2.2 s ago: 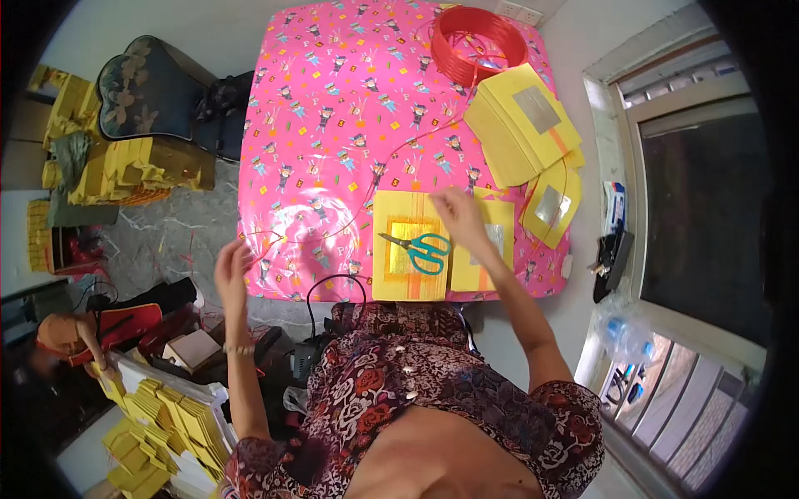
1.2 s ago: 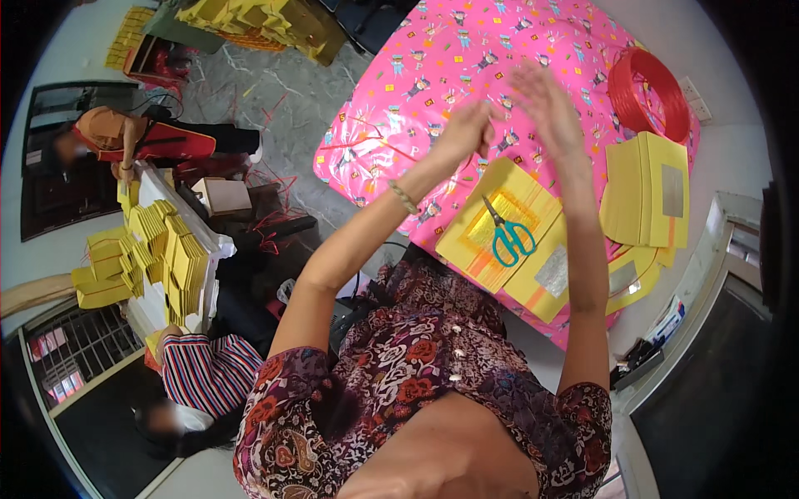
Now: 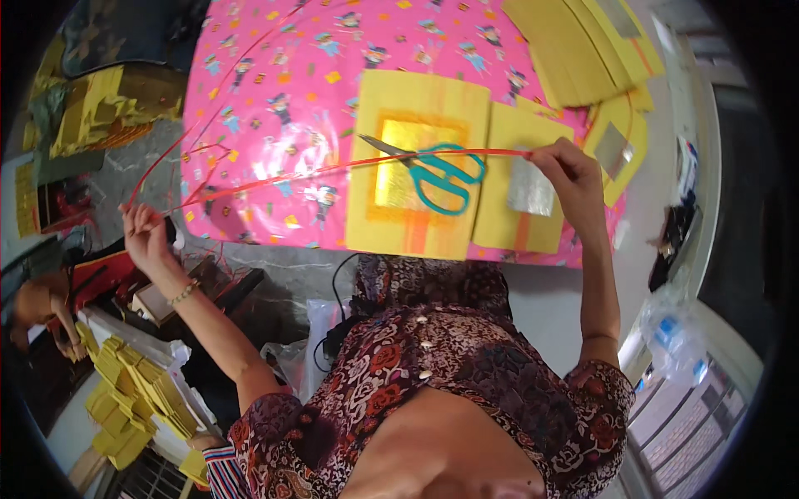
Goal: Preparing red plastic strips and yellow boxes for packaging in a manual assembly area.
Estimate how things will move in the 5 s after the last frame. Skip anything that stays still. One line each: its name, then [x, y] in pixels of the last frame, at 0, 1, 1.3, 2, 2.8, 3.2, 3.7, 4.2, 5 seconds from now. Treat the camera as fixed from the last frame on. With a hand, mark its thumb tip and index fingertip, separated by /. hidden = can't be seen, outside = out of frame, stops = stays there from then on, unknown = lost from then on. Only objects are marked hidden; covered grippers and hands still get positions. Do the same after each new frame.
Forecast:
long red plastic strip: [350, 165] [429, 273] [413, 257] [370, 240] [217, 285] [214, 372] [215, 279] [267, 240] [255, 251]
left hand: [124, 212]/[123, 212] [154, 253]/[156, 245] [171, 244]/[174, 239] [184, 229]/[191, 223] [149, 267]/[160, 252] [215, 410]/[232, 391] [153, 269]/[164, 264] [194, 222]/[201, 221] [200, 236]/[207, 233]
right hand: [536, 157]/[533, 160] [599, 271]/[595, 267] [593, 259]/[589, 253] [612, 255]/[607, 254] [619, 256]/[629, 250] [326, 279]/[289, 256] [316, 271]/[311, 267] [333, 253]/[330, 247] [309, 308]/[306, 310]

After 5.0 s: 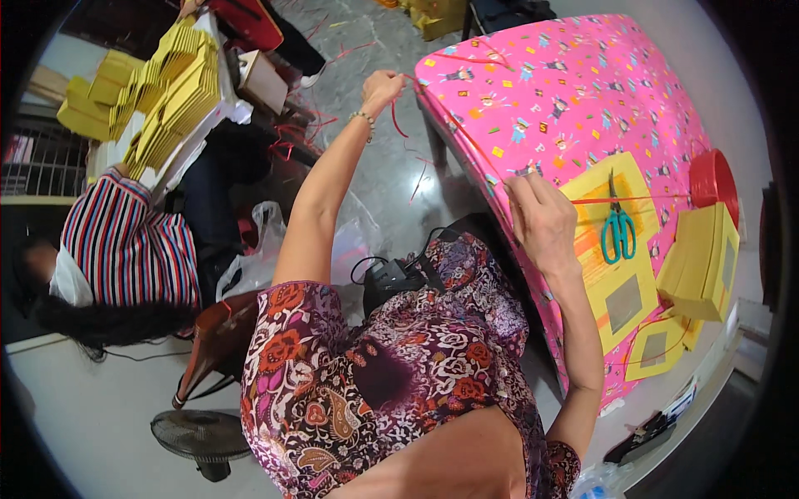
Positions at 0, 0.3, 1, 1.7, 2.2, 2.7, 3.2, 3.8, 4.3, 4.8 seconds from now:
long red plastic strip: [462, 132] [461, 141] [507, 153] [577, 144] [624, 128] [456, 127] [455, 147] [548, 182] [509, 145] [538, 154]
left hand: [401, 80]/[402, 85] [421, 75]/[430, 55] [505, 149]/[512, 140] [565, 145]/[573, 149] [613, 122]/[608, 151] outside/[282, 2] [204, 73]/[220, 82] [546, 184]/[550, 174] [382, 108]/[384, 115] [533, 160]/[549, 147]
right hand: [511, 195]/[517, 192] [502, 181]/[508, 177] [515, 159]/[518, 152] [578, 148]/[568, 142] [593, 190]/[619, 128] [524, 190]/[516, 199] [632, 223]/[628, 250] [556, 169]/[557, 183] [632, 210]/[632, 236] [560, 166]/[568, 176]

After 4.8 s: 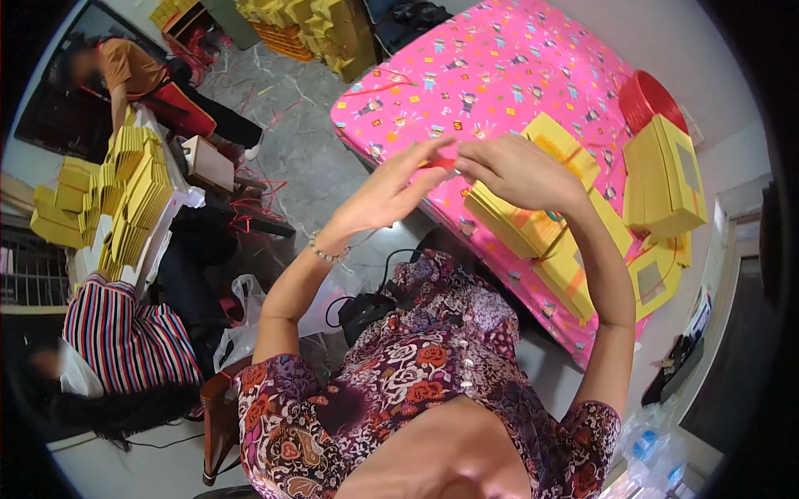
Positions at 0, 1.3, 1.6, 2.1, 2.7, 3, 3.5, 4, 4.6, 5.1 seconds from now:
long red plastic strip: [442, 163] [496, 184] [512, 183] [517, 181] [537, 164] [537, 155] [395, 169] [403, 234] [462, 196] [457, 181]
left hand: [438, 170]/[453, 153] [483, 193]/[481, 186] [503, 188]/[502, 191] [511, 187]/[502, 199] [528, 176]/[535, 169] [532, 168]/[534, 165] [257, 62]/[273, 67] [294, 162]/[288, 155] [380, 189]/[383, 200] [343, 206]/[345, 185]
right hand: [463, 166]/[479, 171] [521, 181]/[528, 185] [529, 183]/[537, 192] [532, 180]/[537, 184] [551, 152]/[539, 151] [548, 151]/[528, 142] [469, 234]/[472, 235] [534, 215]/[540, 230] [540, 210]/[550, 230] [558, 192]/[568, 205]

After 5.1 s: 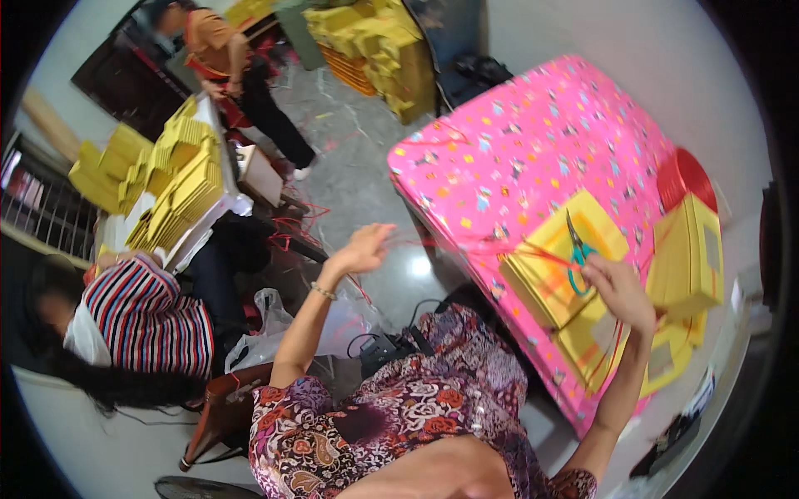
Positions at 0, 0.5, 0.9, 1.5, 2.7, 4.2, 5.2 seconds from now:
long red plastic strip: [499, 247] [525, 268] [516, 252] [532, 261] [556, 229] [506, 272] [517, 284]
left hand: [388, 248]/[393, 229] [521, 280]/[521, 276] [450, 259]/[457, 252] [487, 261]/[487, 271] [558, 250]/[564, 242] [506, 284]/[513, 269] [491, 279]/[500, 273]
right hand: [587, 269]/[594, 282] [532, 271]/[541, 271] [589, 260]/[593, 273] [580, 268]/[586, 280] [568, 231]/[556, 226] [515, 272]/[519, 279] [545, 290]/[552, 300]

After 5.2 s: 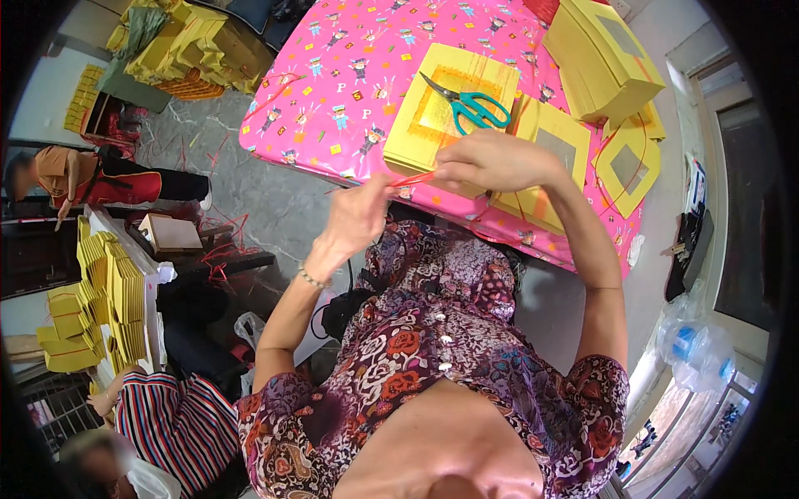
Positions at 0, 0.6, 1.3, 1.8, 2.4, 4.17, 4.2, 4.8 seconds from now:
long red plastic strip: [412, 180] [399, 173] [443, 158] [451, 156] [425, 131] [354, 193] [355, 205] [397, 179]
left hand: [384, 191]/[389, 180] [313, 180]/[310, 157] [422, 175]/[419, 169] [440, 167]/[438, 166] [431, 143]/[441, 159] [222, 191]/[217, 185] [238, 187]/[230, 180] [326, 204]/[338, 207]
right hand: [441, 169]/[460, 174] [465, 150]/[479, 157] [465, 153]/[477, 152] [472, 152]/[479, 148] [474, 120]/[472, 116] [482, 180]/[493, 187] [471, 181]/[483, 187] [478, 172]/[493, 183]

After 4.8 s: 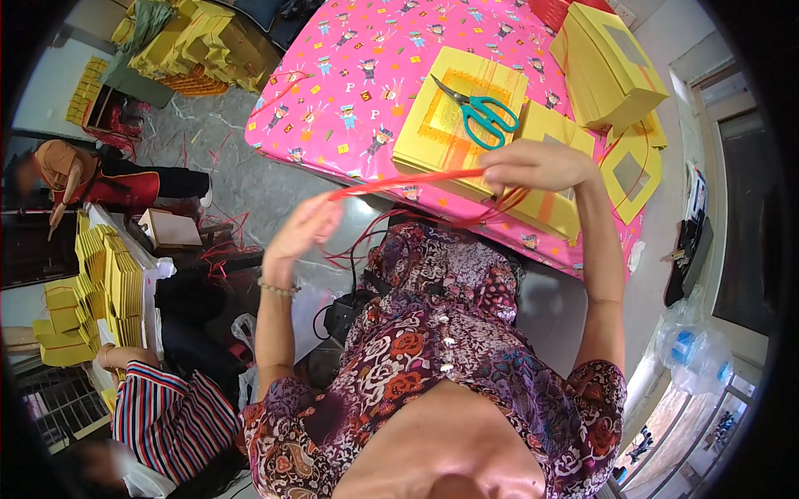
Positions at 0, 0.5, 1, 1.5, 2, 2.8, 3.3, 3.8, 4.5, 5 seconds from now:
long red plastic strip: [406, 181] [405, 179] [403, 161] [400, 176] [396, 186] [385, 169] [392, 170] [366, 207] [298, 250] [351, 211]
left hand: [333, 205]/[345, 208] [372, 187]/[363, 143] [300, 186]/[301, 188] [384, 179]/[375, 130] [371, 201]/[371, 190] [393, 180]/[406, 185] [396, 174]/[416, 167] [320, 179]/[347, 191] [149, 253]/[159, 250] [366, 218]/[362, 183]
right hand: [487, 176]/[500, 187] [442, 176]/[460, 178] [507, 160]/[523, 173] [424, 177]/[439, 176] [426, 180]/[438, 174] [424, 165]/[423, 159] [411, 181]/[419, 173] [371, 218]/[371, 199] [412, 241]/[420, 239] [366, 217]/[377, 212]

